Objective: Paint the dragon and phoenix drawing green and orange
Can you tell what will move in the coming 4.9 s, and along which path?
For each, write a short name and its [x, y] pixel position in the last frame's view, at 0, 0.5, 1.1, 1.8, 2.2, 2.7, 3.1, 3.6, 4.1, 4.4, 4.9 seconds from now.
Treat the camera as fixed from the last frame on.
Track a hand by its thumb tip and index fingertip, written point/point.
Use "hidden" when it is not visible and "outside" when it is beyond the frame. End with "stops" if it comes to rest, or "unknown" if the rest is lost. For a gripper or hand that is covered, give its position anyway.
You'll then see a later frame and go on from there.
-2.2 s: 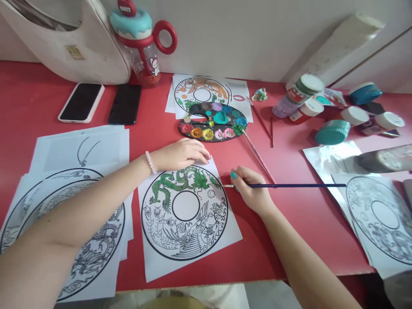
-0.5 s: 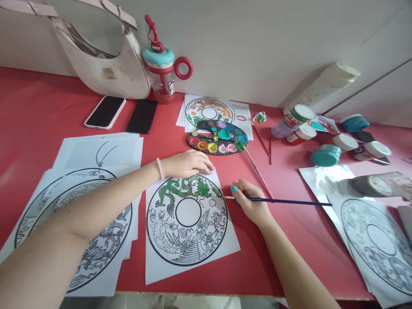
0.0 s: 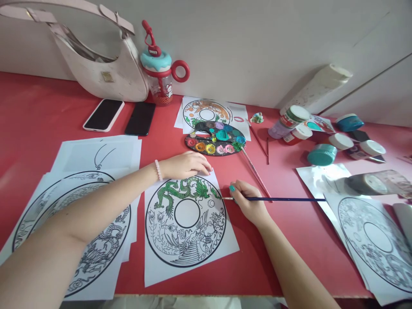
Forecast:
dark blue paintbrush: [272, 199] [275, 198] [273, 200] [271, 201] [269, 201] [270, 198] [269, 202] [269, 199] [267, 204] stops
right hand: [230, 186]/[243, 198] [232, 183]/[244, 197] [230, 184]/[241, 196] [229, 184]/[240, 195] [228, 183]/[239, 195] [228, 184]/[239, 196] [227, 185]/[239, 195] [227, 185]/[238, 197] [224, 187]/[234, 196] stops

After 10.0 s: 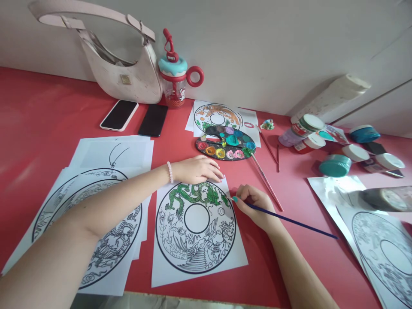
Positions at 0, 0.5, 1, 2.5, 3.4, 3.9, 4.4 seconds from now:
dark blue paintbrush: [281, 217] [280, 217] [276, 217] [258, 215] [263, 209] [249, 213] [244, 211]
right hand: [236, 197]/[246, 203] [235, 197]/[246, 204] [232, 195]/[242, 202] [231, 194]/[224, 201] [237, 190]/[232, 193] [224, 199]/[225, 199] [226, 201]/[221, 196]

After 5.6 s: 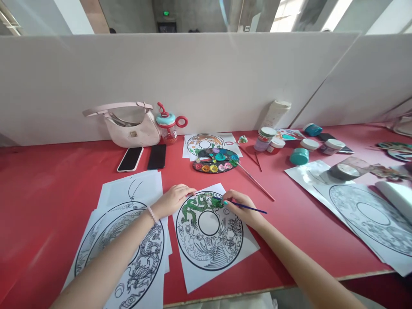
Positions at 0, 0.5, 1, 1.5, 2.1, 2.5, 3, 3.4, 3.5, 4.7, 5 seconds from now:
dark blue paintbrush: [241, 205] [242, 204] [241, 204] [243, 205] [243, 208] [245, 207] [242, 208] [241, 207] [242, 207] [260, 202] [260, 196]
right hand: [224, 200]/[224, 204] [228, 197]/[225, 203] [226, 198]/[224, 204] [227, 199]/[225, 205] [227, 202]/[225, 207] [229, 201]/[226, 207] [228, 202]/[225, 207] [226, 202]/[224, 206] [227, 201]/[225, 205] [250, 190]/[244, 206] [256, 183]/[246, 201]

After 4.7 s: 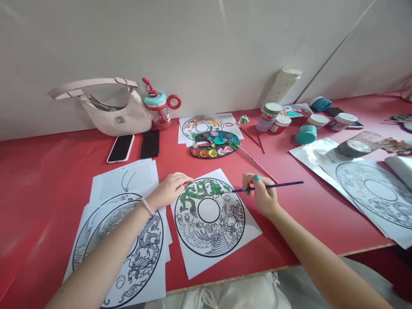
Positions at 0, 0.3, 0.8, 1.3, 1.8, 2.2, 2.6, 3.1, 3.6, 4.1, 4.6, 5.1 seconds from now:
dark blue paintbrush: [264, 187] [264, 180] [257, 182] [257, 182] [256, 182] [243, 192] [251, 173] [260, 146] [265, 148] [252, 153] [234, 163] [226, 170]
left hand: [183, 184]/[194, 182] [183, 185]/[195, 182] [183, 185]/[196, 181] [183, 184]/[196, 181] [184, 183]/[197, 180] [184, 184]/[197, 181] [185, 186]/[197, 180] [193, 196]/[198, 173] [196, 193]/[199, 167] [197, 199]/[199, 167] [197, 197]/[196, 165] [196, 195]/[198, 170]
right hand: [253, 174]/[246, 192] [260, 167]/[248, 186] [253, 169]/[244, 187] [253, 169]/[244, 186] [254, 170]/[243, 187] [230, 188]/[229, 192] [238, 168]/[239, 167] [247, 142]/[249, 145] [251, 143]/[247, 143] [237, 148]/[235, 147] [217, 170]/[218, 165] [213, 176]/[214, 171]

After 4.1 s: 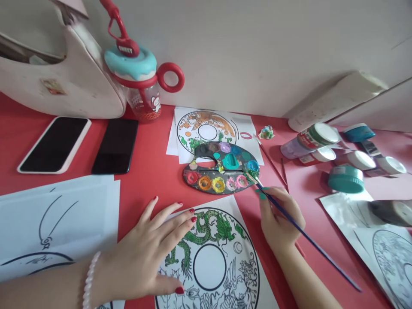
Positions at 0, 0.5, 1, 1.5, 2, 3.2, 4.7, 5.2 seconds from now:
dark blue paintbrush: [295, 224] [278, 275] [251, 272] [250, 274] [250, 274] [251, 273] [313, 214] [313, 214]
left hand: [181, 289]/[195, 222] [181, 291]/[191, 223] [180, 280]/[191, 225] [180, 279]/[189, 225] [180, 273]/[188, 224] [180, 273]/[189, 225] [178, 267]/[188, 225] [179, 267]/[188, 223]
right hand: [262, 196]/[261, 194] [229, 250]/[238, 258] [218, 251]/[225, 259] [220, 252]/[224, 261] [219, 252]/[227, 264] [221, 252]/[229, 265] [268, 190]/[273, 188] [272, 191]/[274, 189]

